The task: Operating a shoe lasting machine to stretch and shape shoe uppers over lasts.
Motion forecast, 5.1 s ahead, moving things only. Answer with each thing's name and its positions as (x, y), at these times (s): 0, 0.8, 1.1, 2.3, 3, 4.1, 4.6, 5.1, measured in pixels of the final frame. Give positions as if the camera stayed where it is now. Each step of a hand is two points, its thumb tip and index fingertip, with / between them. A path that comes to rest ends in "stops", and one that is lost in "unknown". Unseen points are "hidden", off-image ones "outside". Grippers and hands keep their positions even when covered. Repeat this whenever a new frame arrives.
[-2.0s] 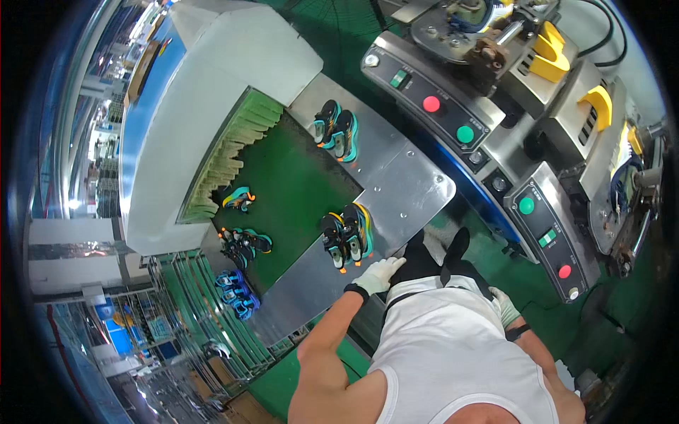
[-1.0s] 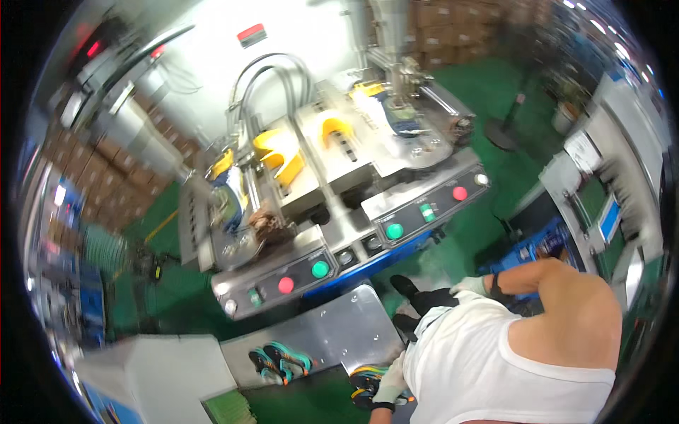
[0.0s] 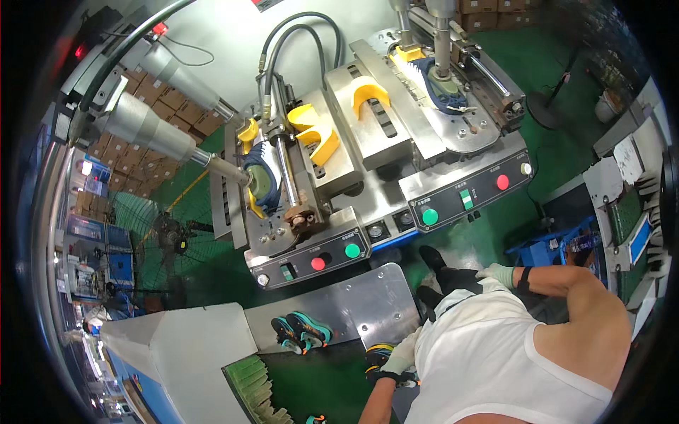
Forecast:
white and navy sneaker: (262, 178) (262, 178) (262, 178) hidden (264, 195) (261, 168) (261, 249) (463, 202)
white and navy sneaker: (437, 85) (437, 85) (437, 85) (420, 96) (430, 83) (455, 150) (473, 178) (571, 227)
left hand: (425, 348)/(420, 327) (423, 353)/(420, 330) (419, 351)/(415, 330) (267, 163)/(257, 164) (267, 183)/(241, 174) (271, 178)/(246, 174) (260, 281)/(228, 269) (421, 204)/(407, 161)
right hand: (478, 283)/(473, 278) (476, 287)/(473, 280) (474, 284)/(476, 281) (406, 109)/(424, 93) (433, 78)/(436, 84) (494, 150)/(481, 154) (494, 188)/(477, 187) (561, 246)/(563, 230)

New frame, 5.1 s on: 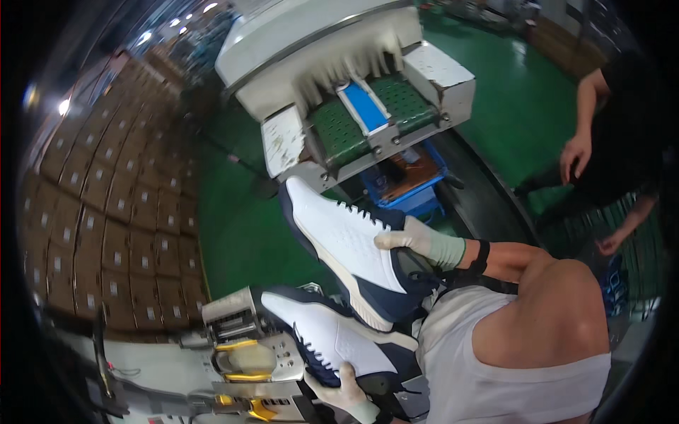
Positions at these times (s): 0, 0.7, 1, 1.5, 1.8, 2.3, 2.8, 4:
white and navy sneaker: (339, 341) (310, 151) (310, 147) (307, 134) (300, 131) (326, 87) stops
white and navy sneaker: (355, 249) (384, 136) (391, 125) (407, 115) (401, 100) (383, 49) (379, 53) (379, 53)
yellow U-shaped mold insert: (260, 409) (260, 409) (260, 409) (260, 409) (260, 409) (260, 409) (260, 409) outside
left hand: (344, 366)/(309, 368) (306, 133)/(280, 128) (305, 129)/(277, 124) (327, 154)/(295, 152) (316, 144)/(287, 142) (393, 278)/(379, 284) (458, 391)/(452, 397) (464, 406)/(458, 418)
right hand: (378, 245)/(366, 232) (374, 108)/(389, 90) (366, 87)/(386, 75) (383, 121)/(400, 88) (373, 100)/(383, 72) (280, 132)/(261, 138) (334, 396)/(339, 391) outside

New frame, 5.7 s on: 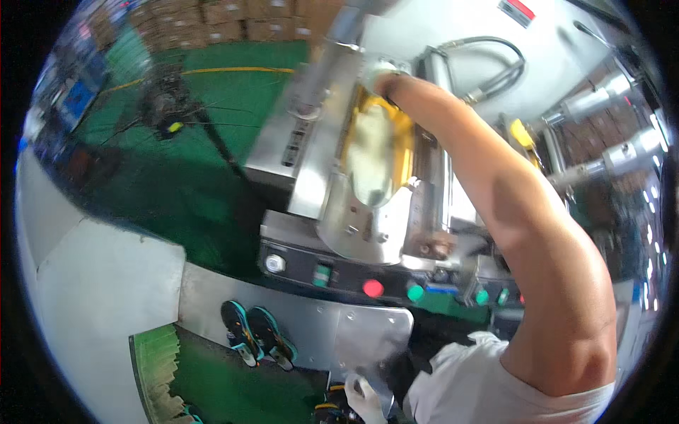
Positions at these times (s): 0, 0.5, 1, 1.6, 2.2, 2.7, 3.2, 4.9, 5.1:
yellow U-shaped mold insert: (525, 176) (525, 176) (479, 186) (521, 164) (501, 151) hidden hidden hidden hidden
small black and teal shoe: outside outside outside outside outside outside outside (357, 391) (358, 390)
small black and teal shoe: (364, 415) (364, 415) (364, 415) (364, 415) (364, 415) (364, 415) (364, 415) (369, 362) (371, 360)
left hand: (364, 385)/(356, 381) (358, 392)/(347, 385) (362, 375)/(348, 370) (386, 368)/(371, 361) (404, 375)/(396, 370) (403, 395)/(391, 393) outside outside outside
right hand: (350, 68)/(353, 67) (487, 204)/(484, 203) (454, 179)/(456, 172) (509, 168)/(508, 162) (543, 188)/(542, 183) (501, 156)/(496, 154) (404, 388)/(393, 372) (381, 371)/(378, 350) (383, 370)/(380, 348)

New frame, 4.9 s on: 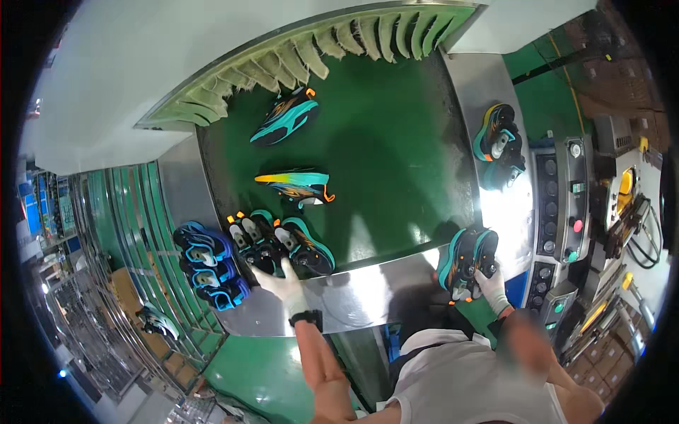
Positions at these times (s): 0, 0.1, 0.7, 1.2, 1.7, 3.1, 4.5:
small black and teal shoe: (458, 264) (458, 264) (457, 265) (455, 262) (459, 249) stops
small black and teal shoe: (485, 258) (486, 258) (485, 262) (478, 258) (471, 249) stops
small black and teal shoe: (306, 247) (306, 247) (306, 247) (306, 247) (450, 217) (586, 308) (600, 301)
pair of small black and teal shoes: (256, 242) (251, 244) (273, 195) (281, 104) (281, 104) (281, 104) hidden
small shoe with teal and yellow sole: (295, 185) (295, 185) (296, 144) hidden hidden hidden hidden
left hand: (281, 257)/(247, 269) (281, 265)/(244, 265) (300, 197)/(273, 223) (336, 166)/(318, 153) (437, 232)/(436, 204) (587, 300)/(600, 286) unknown
right hand: (475, 272)/(487, 259) (477, 274)/(489, 260) (476, 276)/(491, 261) (467, 268)/(479, 262) (495, 278)/(519, 241) (587, 299)/(587, 298) unknown

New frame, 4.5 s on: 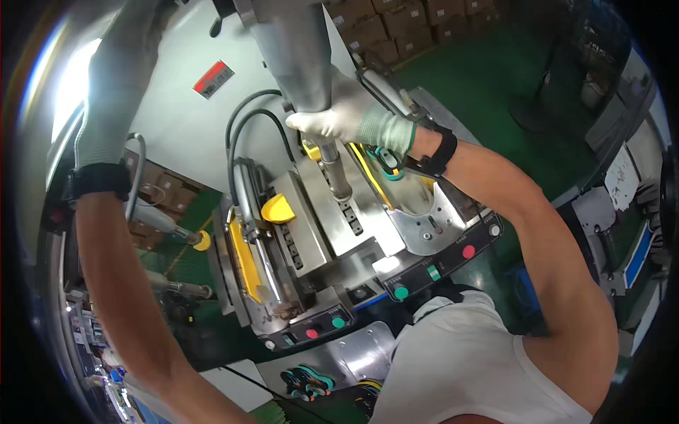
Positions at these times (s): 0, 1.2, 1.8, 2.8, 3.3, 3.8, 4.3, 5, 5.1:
left hand: (140, 47)/(141, 27) (291, 336)/(277, 320) (394, 349)/(391, 341) (180, 11)/outside (184, 97)/(177, 61) (380, 353)/(374, 343) (379, 340)/(374, 330) (410, 401)/(402, 400) (407, 418)/(402, 418)
right hand: (290, 125)/(302, 89) (293, 111)/(292, 82) (409, 317)/(399, 292) (282, 100)/(292, 70) (316, 124)/(324, 92) (418, 316)/(404, 295) (471, 314)/(472, 293) (478, 286)/(477, 276) (468, 290)/(467, 278)

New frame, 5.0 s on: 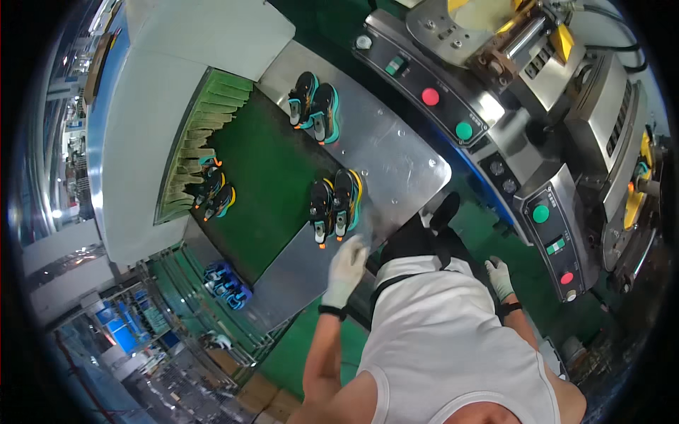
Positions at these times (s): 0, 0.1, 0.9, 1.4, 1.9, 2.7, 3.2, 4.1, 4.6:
small black and teal shoe: (321, 210) (321, 210) (334, 204) (375, 189) (367, 193) (367, 196) (363, 189) (343, 200) (330, 207)
small black and teal shoe: (346, 201) (346, 201) (354, 198) (397, 186) (390, 188) (393, 187) (397, 180) outside (486, 19)
left hand: (363, 249)/(358, 237) (331, 252)/(325, 244) (350, 224)/(328, 210) (389, 216)/(367, 192) (365, 210)/(369, 196) (360, 199)/(370, 188) (366, 214)/(353, 188) (357, 165)/(335, 141) (338, 238)/(315, 231)
right hand: (486, 261)/(491, 256) (485, 253)/(491, 246) (358, 219)/(375, 194) (398, 207)/(417, 187) (400, 209)/(409, 185) (390, 194)/(388, 182) (389, 196)/(410, 180) outside (470, 19)/(479, 18)

